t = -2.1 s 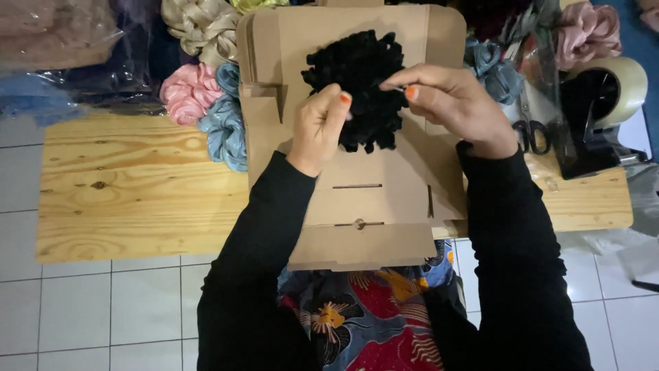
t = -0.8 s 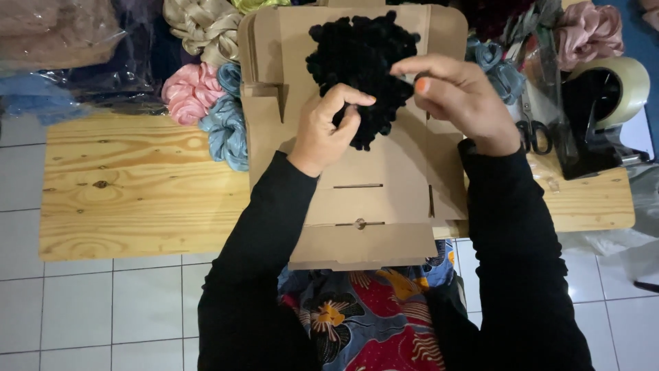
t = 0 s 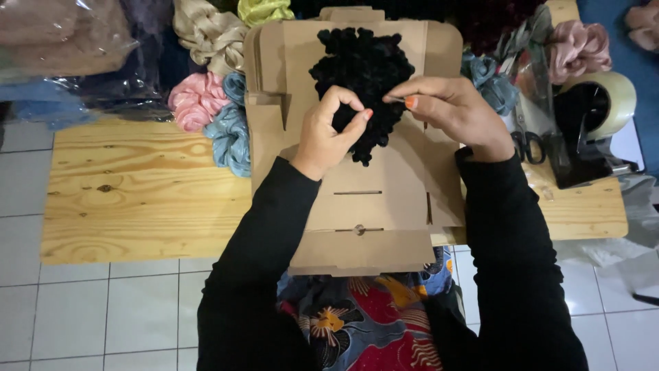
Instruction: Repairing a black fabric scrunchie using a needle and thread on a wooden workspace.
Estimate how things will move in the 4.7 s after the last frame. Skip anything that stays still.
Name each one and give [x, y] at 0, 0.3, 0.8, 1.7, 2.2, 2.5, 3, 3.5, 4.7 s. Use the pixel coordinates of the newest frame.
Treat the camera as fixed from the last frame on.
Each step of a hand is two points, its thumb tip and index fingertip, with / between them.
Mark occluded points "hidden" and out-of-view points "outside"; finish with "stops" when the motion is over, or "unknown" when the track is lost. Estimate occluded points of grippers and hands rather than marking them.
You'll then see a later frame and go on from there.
black fabric scrunchie: [360, 90] [359, 89] [364, 87] [363, 92] [364, 97] [366, 95] [366, 93] [366, 102] [364, 100]
metal needle: [396, 99] [409, 88] [396, 90] [394, 90] [402, 92] [401, 92] [404, 82] [388, 99] [388, 94]
left hand: [367, 111]/[358, 107] [366, 113]/[355, 108] [367, 113]/[372, 94] [364, 108]/[349, 105] [362, 116]/[355, 69] [359, 117]/[374, 93] [359, 114]/[372, 103] [369, 111]/[352, 116] [351, 112]/[351, 81]
right hand: [407, 98]/[386, 93] [422, 89]/[397, 76] [412, 91]/[387, 81] [408, 90]/[385, 80] [416, 92]/[393, 89] [419, 96]/[394, 86] [419, 85]/[397, 75] [404, 103]/[376, 94] [404, 97]/[378, 84]

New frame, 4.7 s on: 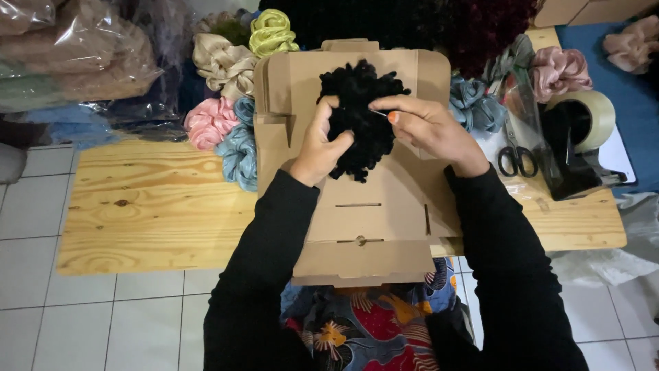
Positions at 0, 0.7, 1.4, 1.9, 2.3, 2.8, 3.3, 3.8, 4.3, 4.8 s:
metal needle: [380, 113] [380, 118] [380, 119] [383, 119] [397, 104] [382, 123] [397, 111] [394, 106] [389, 115] [391, 111]
left hand: [348, 131]/[347, 103] [356, 125]/[348, 103] [355, 130]/[345, 109] [355, 122]/[348, 103] [353, 132]/[354, 113] [360, 126]/[348, 118] [355, 137]/[350, 118] [354, 138]/[350, 121] [357, 130]/[342, 131] [353, 132]/[341, 128]
right hand: [394, 116]/[371, 104] [393, 120]/[371, 113] [394, 119]/[371, 104] [402, 116]/[379, 112] [410, 107]/[388, 97] [398, 125]/[372, 117] [410, 115]/[388, 103] [409, 109]/[387, 103] [404, 118]/[382, 115] [403, 113]/[381, 108]

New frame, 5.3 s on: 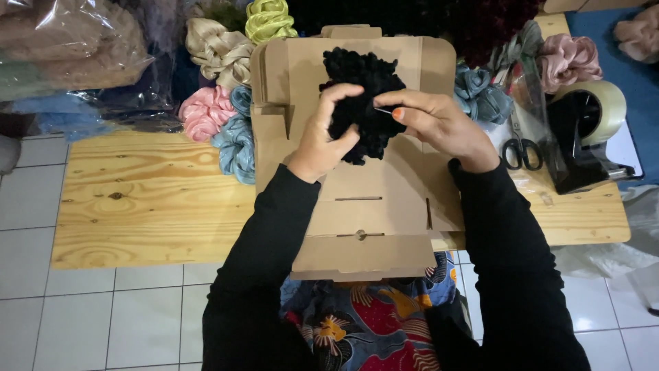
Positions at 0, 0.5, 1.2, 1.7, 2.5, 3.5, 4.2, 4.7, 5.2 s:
metal needle: [384, 110] [386, 108] [398, 105] [395, 104] [396, 98] [393, 102] [388, 111] [388, 116] [391, 107]
left hand: [356, 125]/[358, 87] [356, 115]/[352, 119] [347, 128]/[349, 74] [355, 131]/[368, 107] [350, 129]/[363, 115] [353, 120]/[341, 115] [350, 123]/[345, 101] [359, 117]/[343, 117] [354, 120]/[338, 88]
right hand: [399, 111]/[376, 98] [396, 108]/[372, 101] [407, 104]/[386, 107] [411, 106]/[389, 100] [406, 98]/[387, 86] [408, 103]/[386, 96] [404, 113]/[378, 109] [404, 118]/[380, 111] [405, 107]/[383, 104]

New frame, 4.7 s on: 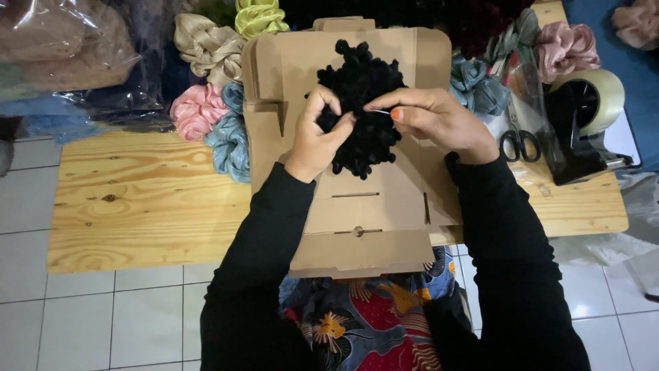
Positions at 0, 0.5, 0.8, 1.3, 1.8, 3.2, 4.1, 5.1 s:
metal needle: [382, 111] [385, 102] [386, 100] [381, 108] [389, 93] [387, 91] [377, 104] [384, 99]
left hand: [353, 113]/[336, 112] [347, 115]/[331, 83] [346, 115]/[336, 89] [347, 109]/[344, 111] [345, 116]/[331, 90] [340, 122]/[350, 112] [359, 121]/[341, 125] [349, 113]/[335, 98]
right hand: [399, 112]/[374, 106] [399, 101]/[377, 99] [399, 101]/[374, 97] [390, 106]/[369, 103] [404, 96]/[380, 91] [403, 91]/[383, 89] [389, 104]/[367, 95] [399, 99]/[377, 93]

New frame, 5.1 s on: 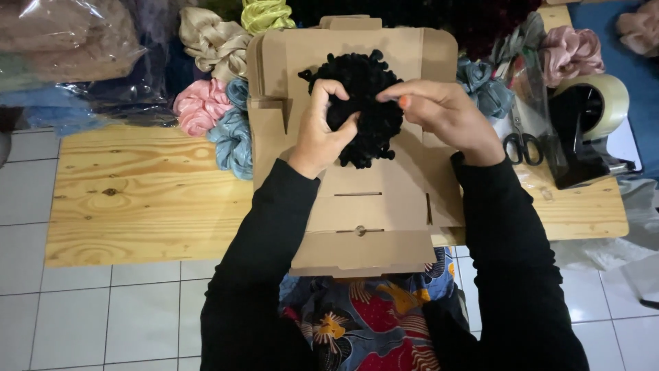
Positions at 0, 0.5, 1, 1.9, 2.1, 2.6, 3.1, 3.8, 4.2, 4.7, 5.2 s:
metal needle: [391, 98] [394, 90] [398, 104] [386, 103] [383, 105] [390, 99] [388, 103] [394, 100] [399, 91] [385, 112] [390, 104]
left hand: [355, 112]/[341, 95] [355, 117]/[344, 100] [353, 121]/[366, 102] [343, 104]/[346, 119] [369, 120]/[345, 124] [362, 119]/[344, 114] [364, 122]/[354, 79] [370, 129]/[379, 110] [367, 126]/[374, 110] [355, 108]/[347, 121] [362, 123]/[336, 91]
right hand: [406, 99]/[385, 91] [405, 92]/[386, 75] [408, 105]/[383, 94] [401, 106]/[375, 92] [397, 110]/[375, 100] [401, 98]/[379, 91] [399, 104]/[381, 104] [408, 104]/[387, 95] [415, 95]/[392, 87] [398, 115]/[376, 105] [401, 106]/[379, 99]

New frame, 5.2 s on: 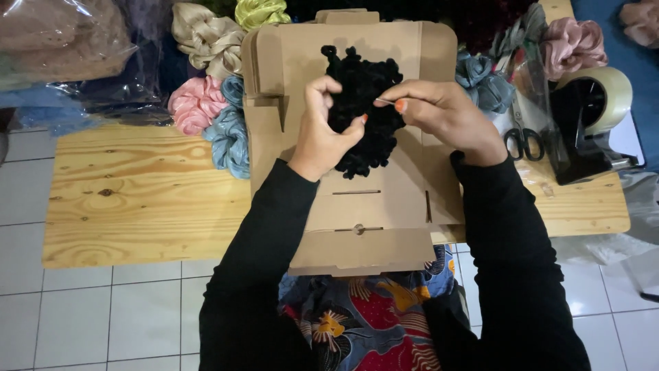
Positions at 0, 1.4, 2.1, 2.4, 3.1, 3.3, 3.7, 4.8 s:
black fabric scrunchie: [360, 110] [360, 97] [361, 106] [359, 107] [358, 106] [358, 105] [358, 108] [364, 109]
left hand: [360, 120]/[332, 87] [354, 121]/[364, 116] [349, 107]/[334, 89] [353, 110]/[355, 104] [356, 116]/[340, 94] [352, 115]/[351, 94] [352, 124]/[360, 116] [361, 110]/[335, 76]
right hand: [398, 103]/[376, 96] [409, 94]/[388, 94] [396, 107]/[370, 100] [392, 109]/[368, 105] [408, 100]/[383, 91] [397, 109]/[377, 102] [398, 104]/[382, 106] [401, 98]/[378, 93]

